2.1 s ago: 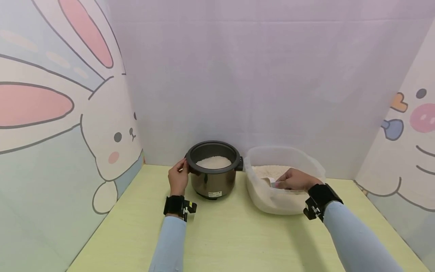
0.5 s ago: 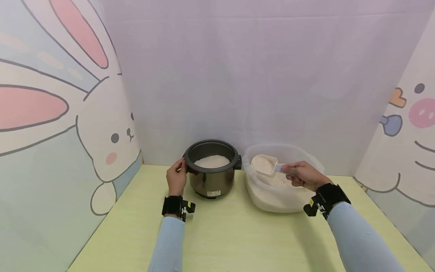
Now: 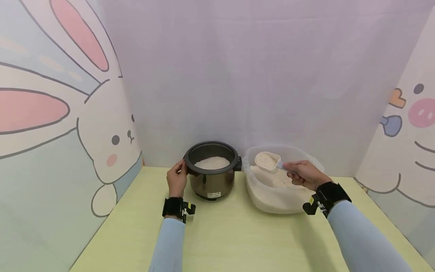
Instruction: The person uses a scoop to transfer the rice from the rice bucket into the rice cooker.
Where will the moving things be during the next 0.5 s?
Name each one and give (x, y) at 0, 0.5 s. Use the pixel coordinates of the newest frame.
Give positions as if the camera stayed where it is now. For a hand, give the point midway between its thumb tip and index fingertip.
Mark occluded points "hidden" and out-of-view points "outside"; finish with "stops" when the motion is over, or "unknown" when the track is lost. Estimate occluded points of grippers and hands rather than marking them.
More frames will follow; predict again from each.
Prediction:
white plastic scoop with blue handle: (271, 162) (265, 150)
right hand: (285, 166) (279, 156)

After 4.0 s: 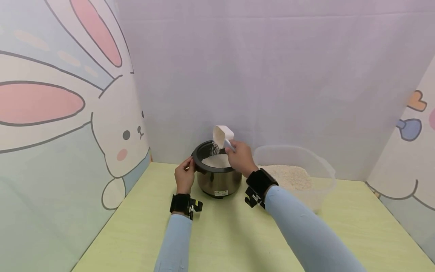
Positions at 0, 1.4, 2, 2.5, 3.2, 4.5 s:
white plastic scoop with blue handle: hidden (238, 139) (239, 141) (238, 143) (243, 141) (276, 166)

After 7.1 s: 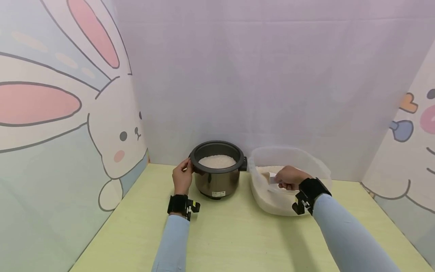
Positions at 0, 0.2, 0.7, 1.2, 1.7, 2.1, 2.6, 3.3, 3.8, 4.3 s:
white plastic scoop with blue handle: (271, 178) (271, 178) (270, 176) (272, 170) (274, 162) (273, 151) (265, 143) (249, 137) (245, 137) (239, 136)
right hand: (276, 180) (275, 179) (278, 173) (284, 169) (287, 163) (286, 153) (278, 147) (257, 143) (253, 143) (244, 143)

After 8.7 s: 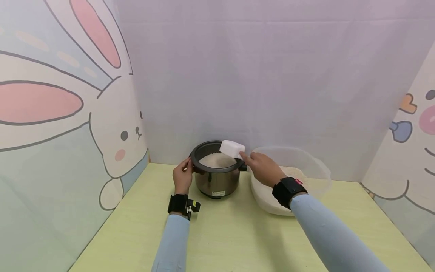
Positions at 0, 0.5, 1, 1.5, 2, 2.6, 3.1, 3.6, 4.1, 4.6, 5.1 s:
white plastic scoop with blue handle: (233, 149) (259, 145) (271, 151) (270, 166) (272, 177) (273, 179) (273, 181) (273, 182) (273, 179) (273, 177) (270, 171)
right hand: (249, 158) (271, 157) (283, 162) (281, 173) (283, 179) (283, 184) (280, 187) (279, 188) (280, 180) (281, 176) (284, 171)

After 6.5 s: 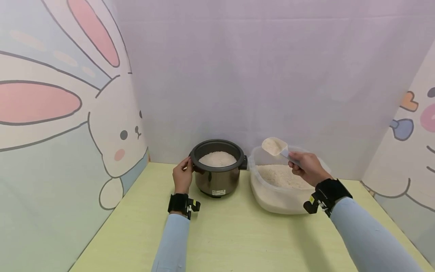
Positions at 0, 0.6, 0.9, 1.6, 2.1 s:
white plastic scoop with blue handle: (277, 148) (263, 142) (254, 139) (243, 140) (242, 140)
right hand: (290, 155) (275, 147) (265, 145) (251, 148) (249, 148)

